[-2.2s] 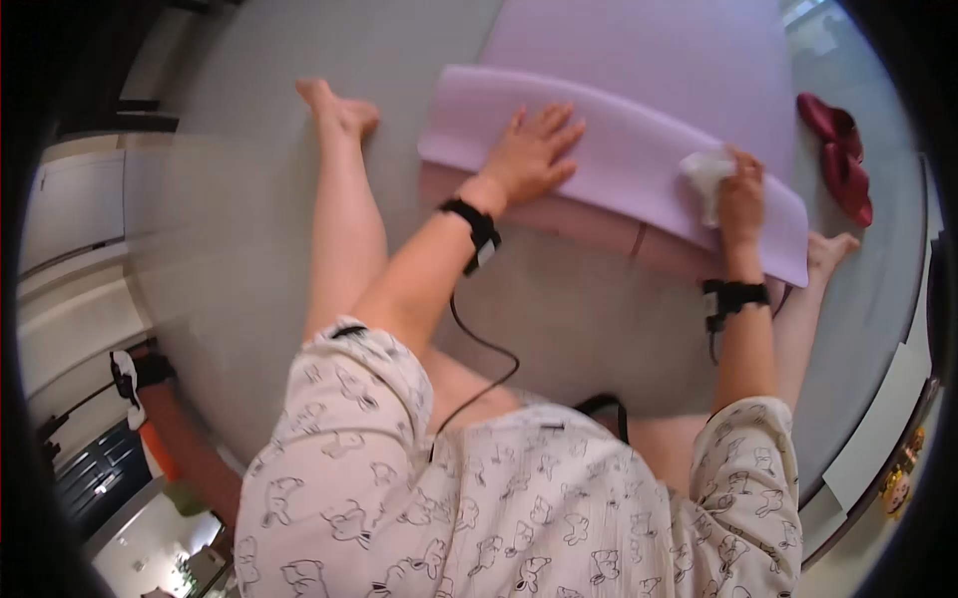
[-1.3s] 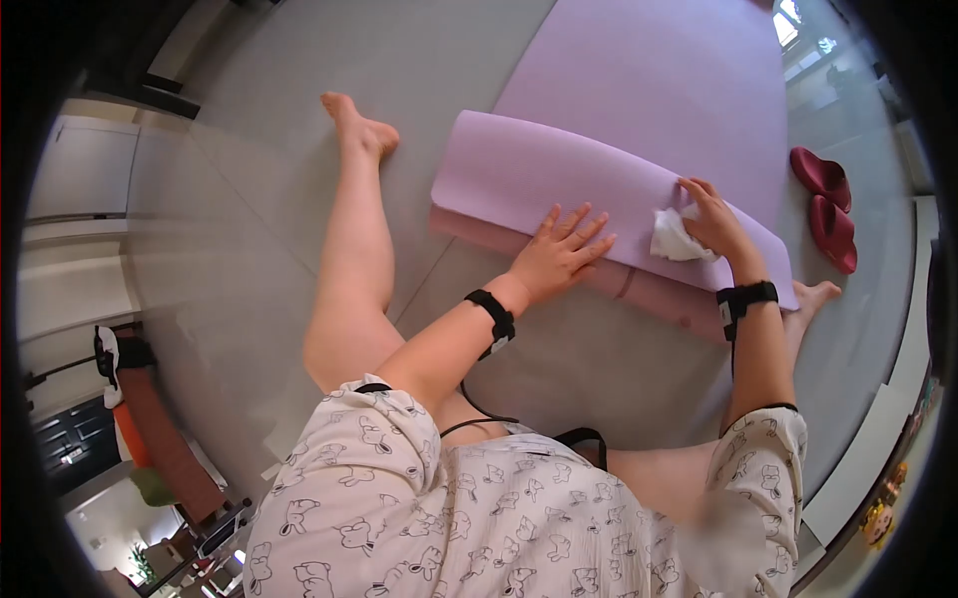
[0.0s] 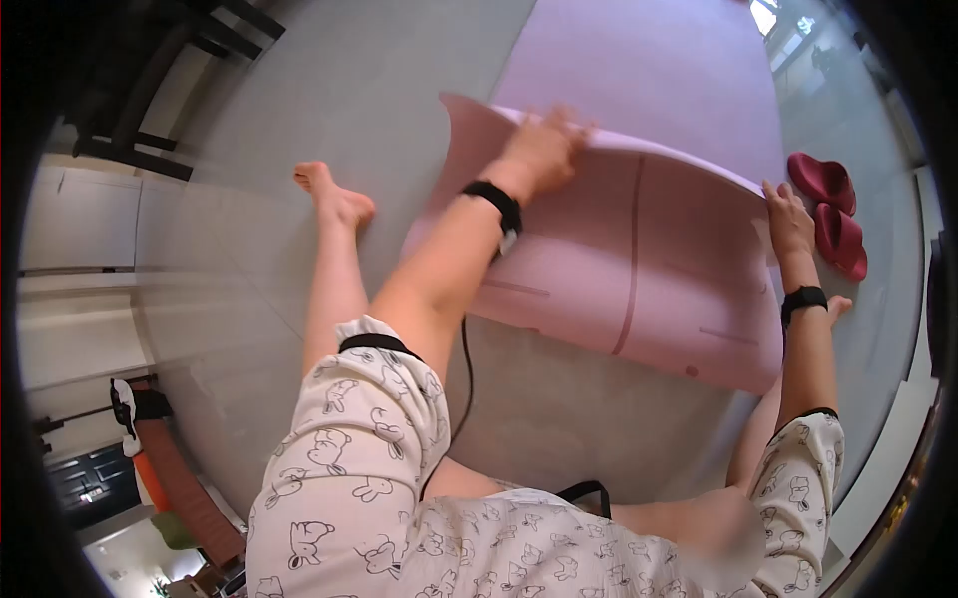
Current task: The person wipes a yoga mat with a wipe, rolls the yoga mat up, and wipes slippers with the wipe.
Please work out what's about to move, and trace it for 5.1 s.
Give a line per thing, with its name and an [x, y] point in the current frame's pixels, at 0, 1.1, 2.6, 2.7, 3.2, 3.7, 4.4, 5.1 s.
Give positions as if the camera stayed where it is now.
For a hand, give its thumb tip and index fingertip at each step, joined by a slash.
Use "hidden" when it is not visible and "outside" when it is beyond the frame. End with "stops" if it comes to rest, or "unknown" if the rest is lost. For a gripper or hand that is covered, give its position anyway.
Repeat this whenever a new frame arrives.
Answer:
purple and pink yoga mat: [621, 172] [627, 156] [554, 460] [551, 470] [670, 245] [586, 268] [598, 125] [716, 268]
white wipe: hidden [698, 243] [694, 581] [685, 579] [676, 474] [662, 404] [754, 261] [891, 451]
left hand: [561, 160]/[580, 122] [535, 173]/[561, 144] [393, 500]/[418, 478] [396, 517]/[413, 495] [243, 541]/[249, 547] [251, 526]/[244, 505] [509, 327]/[505, 282] [615, 395]/[631, 356]
right hand: [770, 202]/[764, 178] [714, 232]/[695, 188] [714, 539]/[727, 522] [687, 551]/[700, 533] [820, 413]/[813, 403] [664, 388]/[660, 379] [799, 241]/[795, 229] [892, 467]/[895, 462]

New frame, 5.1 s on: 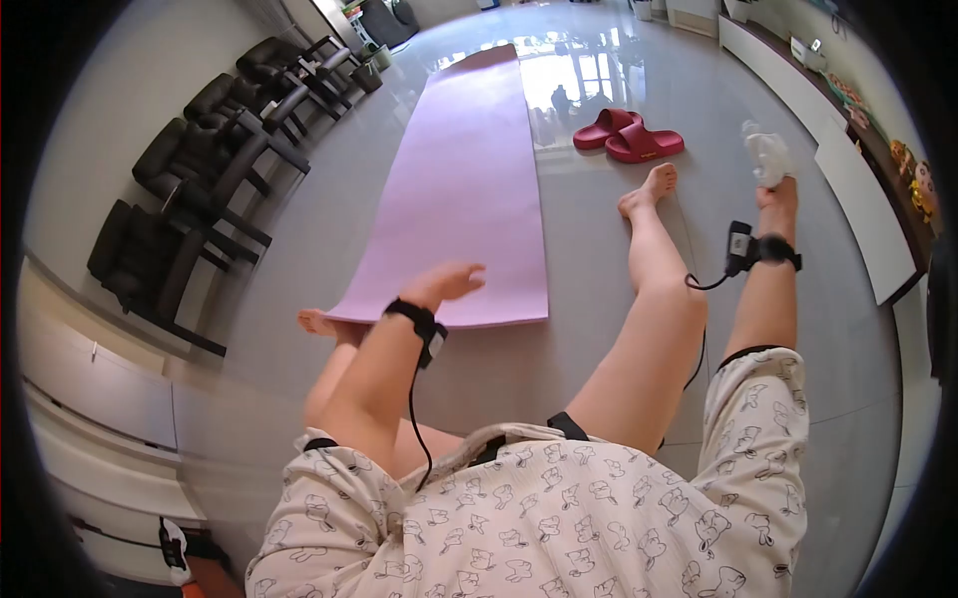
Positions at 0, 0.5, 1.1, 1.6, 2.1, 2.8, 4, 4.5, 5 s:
white wipe: [766, 155] [834, 228] [837, 231] [809, 225] [786, 375] [657, 208] [651, 279] [722, 312] [739, 275]
red slipper: [644, 144] [644, 144] [644, 144] [644, 144] [645, 142] [638, 283] [634, 307] [638, 303] [645, 289]
left hand: [481, 283]/[483, 267] [532, 272]/[535, 251] [544, 163]/[543, 148] [611, 138]/[603, 140] [630, 140]/[624, 143] [614, 285]/[609, 289] [615, 322]/[607, 313] [615, 319]/[608, 309] [614, 323]/[621, 300]
right hand: [785, 157]/[781, 152] [829, 242]/[844, 229] [850, 230]/[843, 225] [828, 213]/[822, 212] [804, 371]/[795, 368] [663, 188]/[669, 188] [652, 276]/[656, 269] [722, 293]/[727, 299] [741, 253]/[742, 255]

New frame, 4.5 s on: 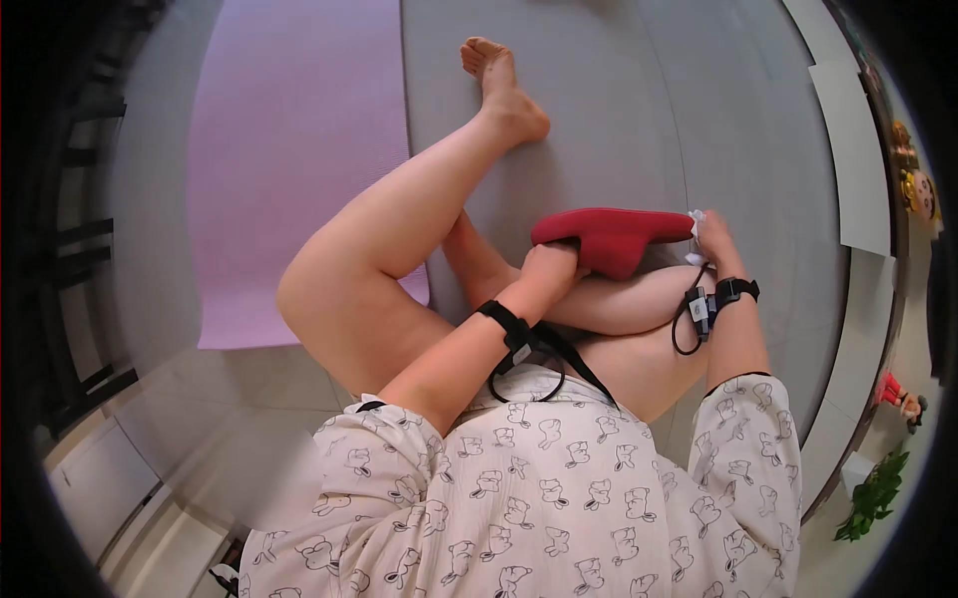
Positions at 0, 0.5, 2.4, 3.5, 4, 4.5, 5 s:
white wipe: [696, 235] [747, 249] [679, 236] [569, 282] [573, 241] [692, 234] [656, 242]
red slipper: [614, 236] [640, 247] [627, 270] [649, 259] [653, 255] [624, 269] [610, 280]
left hand: [591, 267]/[577, 246] [605, 304]/[615, 273] [636, 310]/[651, 298] [624, 311]/[638, 292] [625, 314]/[644, 300] [600, 313]/[616, 294] [613, 319]/[631, 287]
right hand: [701, 216]/[701, 218] [759, 232]/[754, 223] [657, 217]/[658, 218] [581, 290]/[577, 286] [567, 262]/[560, 258] [693, 215]/[688, 218] [656, 216]/[650, 227]

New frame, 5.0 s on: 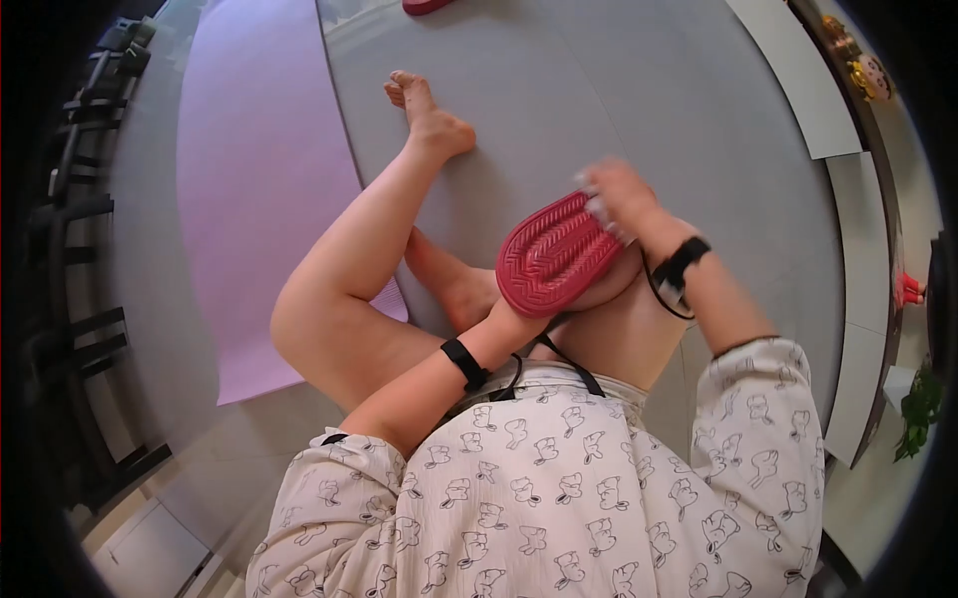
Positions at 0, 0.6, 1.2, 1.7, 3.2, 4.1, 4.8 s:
white wipe: [599, 205] [706, 173] [692, 231] [700, 271] [722, 240] [578, 268] [504, 340]
red slipper: [560, 253] [587, 245] [584, 241] [597, 253] [597, 248] [599, 257] [600, 258]
left hand: [572, 289]/[579, 252] [562, 295]/[570, 263] [549, 292]/[556, 269] [567, 299]/[580, 270] [569, 298]/[574, 268] [569, 274]/[559, 249] [570, 315]/[578, 303]
right hand: [589, 180]/[589, 193] [721, 155]/[706, 154] [679, 233]/[682, 210] [699, 267]/[698, 242] [731, 218]/[720, 214] [524, 290]/[511, 271] [519, 344]/[512, 333]

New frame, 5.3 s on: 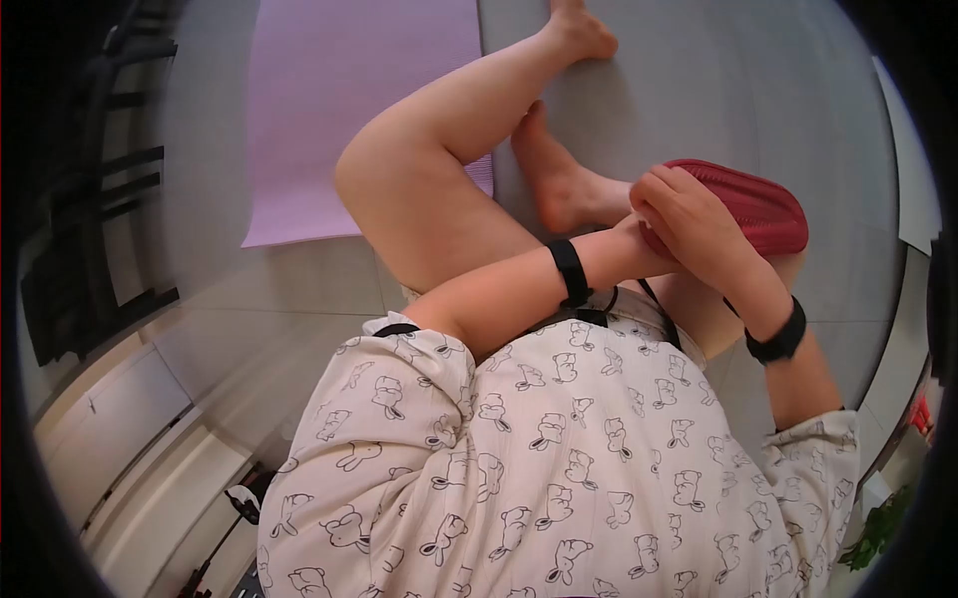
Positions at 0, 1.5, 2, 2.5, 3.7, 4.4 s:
white wipe: hidden [761, 185] [678, 218] [686, 202] [701, 216] [676, 201]
red slipper: [729, 211] [709, 210] [727, 226] [727, 229] [715, 213] [719, 220]
left hand: [697, 260]/[701, 237] [698, 263]/[723, 231] [700, 263]/[715, 237] [703, 258]/[723, 227] [700, 256]/[715, 226] [679, 255]/[689, 237]
right hand: [653, 212]/[647, 203] [763, 177]/[765, 180] [694, 230]/[691, 215] [693, 212]/[695, 199] [711, 238]/[710, 231] [675, 222]/[674, 210]

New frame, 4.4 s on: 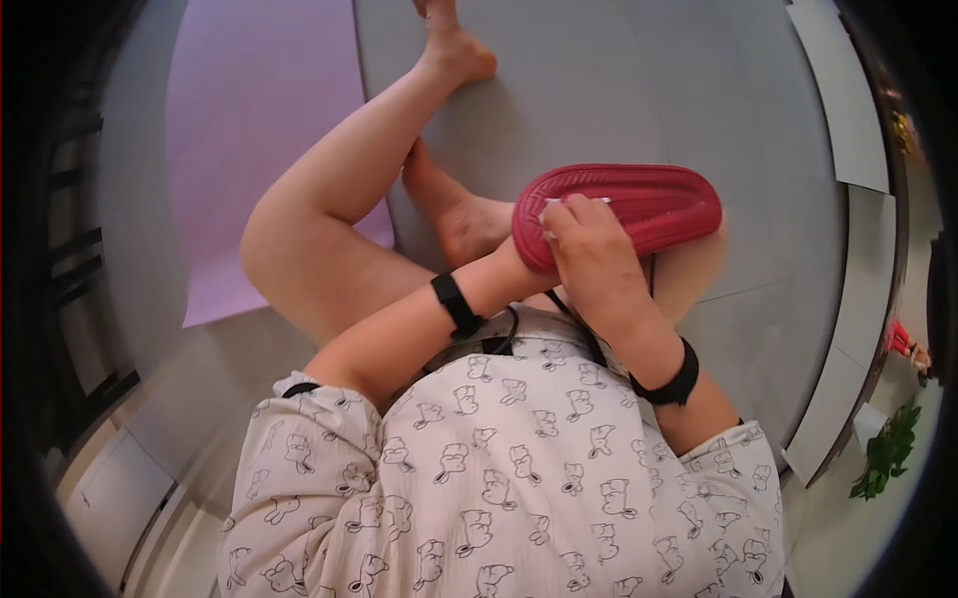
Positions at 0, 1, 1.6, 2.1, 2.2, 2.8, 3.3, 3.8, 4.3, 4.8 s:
white wipe: [557, 211] [549, 239] [899, 323] [865, 214] [796, 148] [596, 76] [745, 90] [766, 203] [756, 212] [751, 208]
red slipper: [621, 215] [646, 244] [248, 105] [526, 152] [517, 143] [498, 109] stops
left hand: [585, 261]/[594, 239] [578, 266]/[599, 269] outside/[300, 9] [541, 118]/[501, 85] [539, 110]/[513, 88] outside outside outside [573, 97]/[606, 92] [571, 81]/[583, 74]
right hand: [560, 233]/[556, 222] [533, 263]/[522, 253] [919, 330]/[928, 318] [906, 229]/[899, 195] [843, 145]/[822, 122] [594, 96]/[590, 79] [748, 88]/[743, 71] [749, 160]/[736, 157] [746, 133]/[740, 132] [751, 90]/[752, 100]

